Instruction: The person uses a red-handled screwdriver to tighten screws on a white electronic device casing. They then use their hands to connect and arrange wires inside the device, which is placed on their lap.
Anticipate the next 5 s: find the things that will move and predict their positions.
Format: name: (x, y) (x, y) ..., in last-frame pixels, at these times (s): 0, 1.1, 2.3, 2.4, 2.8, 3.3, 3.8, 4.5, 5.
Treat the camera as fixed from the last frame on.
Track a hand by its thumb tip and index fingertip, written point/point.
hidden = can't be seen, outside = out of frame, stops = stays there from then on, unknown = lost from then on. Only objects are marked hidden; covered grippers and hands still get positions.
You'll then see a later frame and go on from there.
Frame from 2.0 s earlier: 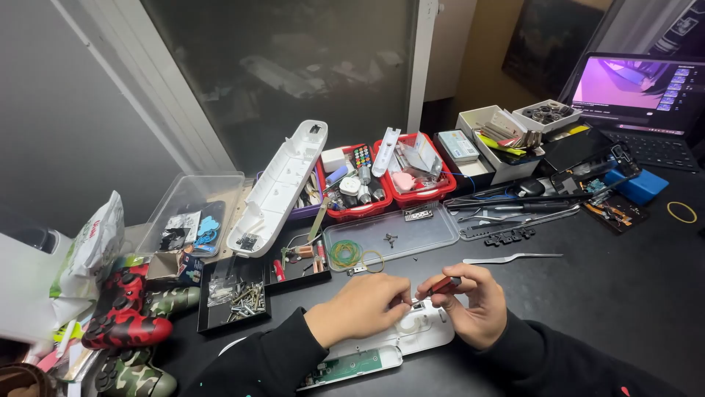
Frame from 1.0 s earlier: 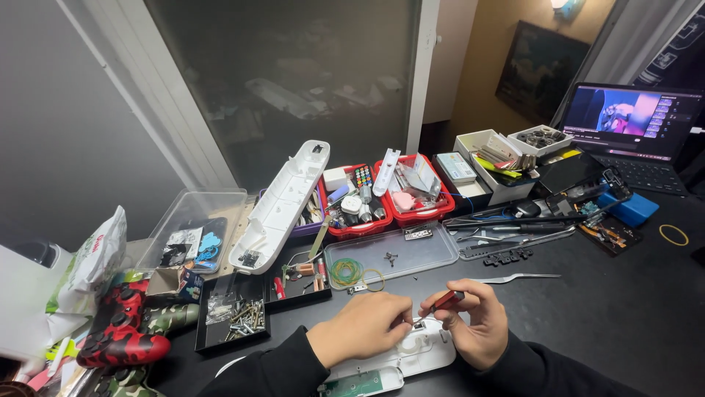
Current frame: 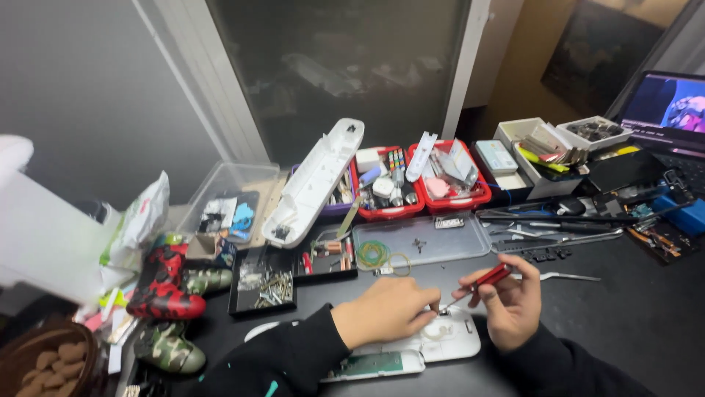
red-handled screwdriver: (485, 280) (469, 295) (483, 290) (482, 289) (469, 289) (401, 263) (384, 266) stops
white device casing with circuit board and cord: (402, 350) (370, 342) (405, 326) (403, 326) (404, 327) (405, 330) (419, 330) stops
left hand: (431, 315)/(431, 311) (292, 385)/(321, 304) (341, 338)/(335, 295) (333, 335)/(335, 308) (336, 336)/(350, 310) (347, 341)/(361, 315) (346, 337)/(361, 315) (328, 323)/(328, 321) (326, 326)/(330, 327)
right hand: (487, 289)/(500, 263) (473, 292)/(464, 281) (479, 292)/(475, 274) (479, 291)/(472, 274) (464, 289)/(457, 275) (372, 251)/(370, 243) (381, 268)/(382, 256) (389, 270)/(395, 265) (398, 267)/(390, 257)

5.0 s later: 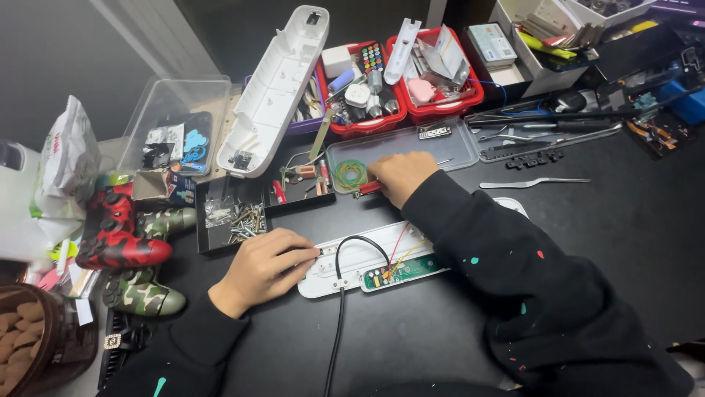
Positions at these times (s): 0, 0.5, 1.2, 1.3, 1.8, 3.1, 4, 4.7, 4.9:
red-handled screwdriver: (372, 186) (373, 186) (388, 176) (387, 177) (373, 174) (373, 189) (324, 242) (323, 263) (328, 260)
white device casing with circuit board and cord: (405, 250) (404, 248) (404, 248) (403, 248) (403, 247) (404, 248) (398, 267) (417, 227) (420, 224)
right hand: (385, 186)/(375, 177) (389, 186)/(377, 178) (399, 179)/(395, 170) (399, 179)/(392, 169) (377, 178)/(371, 167) (384, 196)/(380, 183) (334, 240)/(319, 234) (322, 249)/(315, 254) (333, 252)/(321, 255)

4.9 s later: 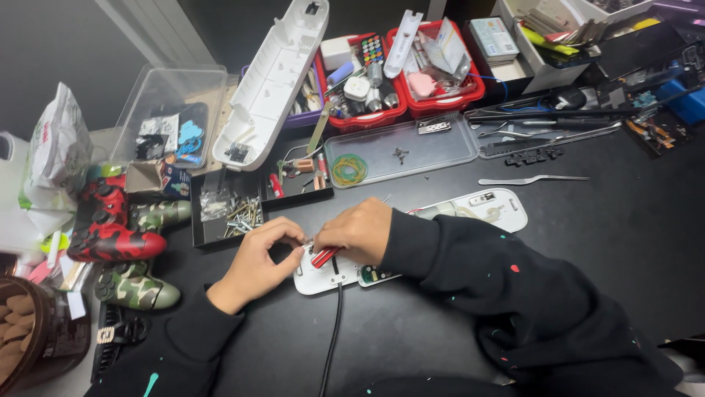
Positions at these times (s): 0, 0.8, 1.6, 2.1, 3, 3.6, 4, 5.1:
red-handled screwdriver: (325, 256) (332, 239) (332, 248) (324, 239) (332, 250) (350, 254) (347, 249) (349, 242)
white device casing with circuit board and cord: (419, 221) (391, 266) (389, 266) (386, 267) stops
right hand: (330, 248)/(318, 250) (331, 244)/(316, 241) (333, 248)/(318, 250) (326, 245)/(311, 241) (331, 254)/(327, 248) (352, 258)/(343, 247) (351, 255)/(339, 245) (355, 247)/(352, 241)

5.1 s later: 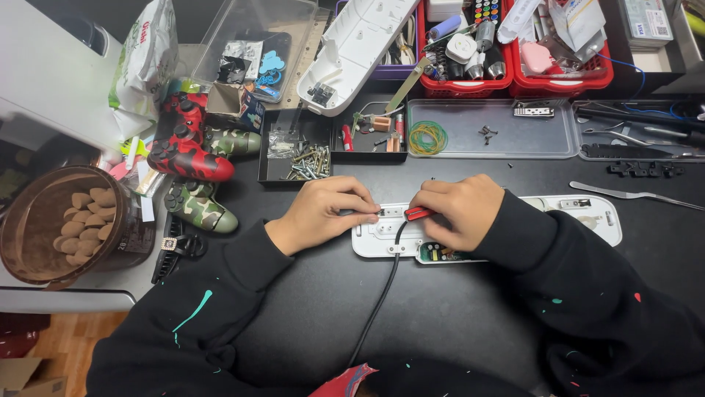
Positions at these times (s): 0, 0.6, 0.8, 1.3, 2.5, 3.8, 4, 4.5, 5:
red-handled screwdriver: (418, 214) (419, 218) (416, 220) (417, 225) (414, 225) (417, 224) (418, 224) (416, 227) (415, 230)
left hand: (375, 214)/(377, 212) (378, 213)/(380, 212) (379, 213)/(379, 211) (377, 213)/(377, 215) (384, 213)/(384, 213) (390, 208)/(386, 209) (390, 214)/(385, 214) (380, 218)/(383, 216) (378, 216)/(382, 217)
right hand: (423, 220)/(420, 213) (423, 222)/(423, 215) (420, 224)/(412, 215) (421, 229)/(416, 221) (419, 231)/(413, 220) (419, 225)/(422, 221) (420, 226)/(420, 222) (418, 228)/(412, 219) (415, 231)/(406, 218)

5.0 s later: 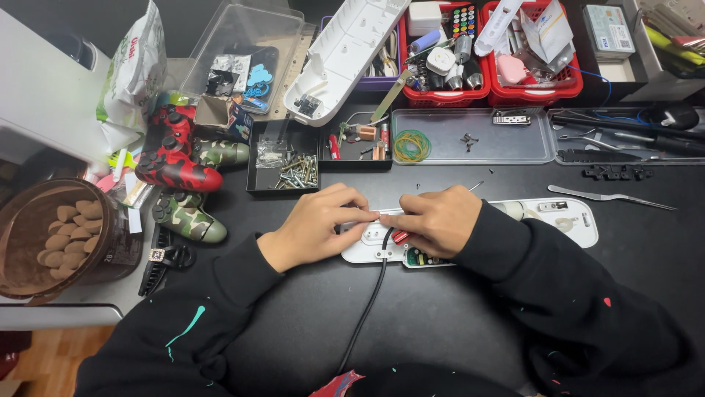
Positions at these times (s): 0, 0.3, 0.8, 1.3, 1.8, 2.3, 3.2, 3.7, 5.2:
left hand: (365, 222)/(369, 224) (365, 209)/(370, 206) (386, 198)/(393, 204) (412, 194)/(440, 189) (398, 186)/(395, 195) (395, 189)/(393, 192) (378, 216)/(380, 211) (384, 223)/(384, 219) (382, 221)/(378, 217)
right hand: (402, 237)/(393, 224) (403, 237)/(396, 224) (402, 236)/(400, 226) (405, 235)/(394, 225) (405, 238)/(399, 228) (404, 238)/(402, 228) (406, 236)/(399, 226) (407, 235)/(407, 229) (408, 236)/(407, 229)

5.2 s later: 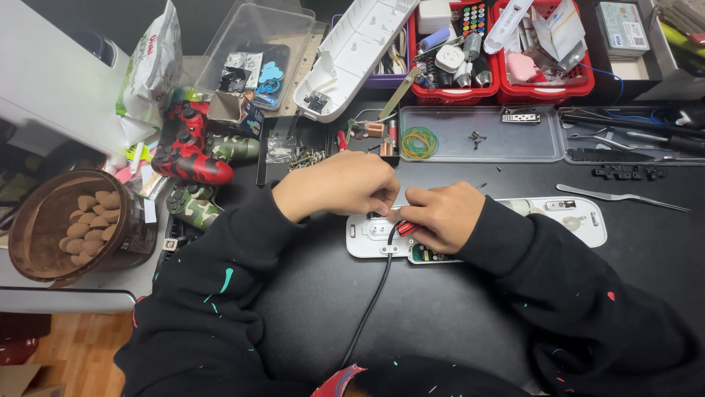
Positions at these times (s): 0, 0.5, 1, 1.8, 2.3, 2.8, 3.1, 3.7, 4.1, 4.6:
red-handled screwdriver: (407, 228) (411, 226) (414, 213) (408, 223) (408, 227) (407, 229) (399, 227) (395, 231) (398, 227) (414, 231)
left hand: (387, 214)/(383, 210) (385, 213)/(380, 209) (383, 211)/(381, 209) (386, 208)/(383, 210) (378, 198)/(378, 199) (376, 202)/(375, 203) (375, 200)/(375, 201) (376, 201)/(375, 202) (376, 198)/(375, 198) (371, 204)/(371, 203)
right hand: (412, 230)/(412, 223) (415, 226)/(412, 215) (408, 214)/(406, 205) (406, 224)/(398, 217) (407, 227)/(404, 220) (404, 229)/(395, 217) (398, 225)/(393, 218) (390, 220)/(393, 214) (395, 216)/(397, 214) (405, 228)/(405, 219)

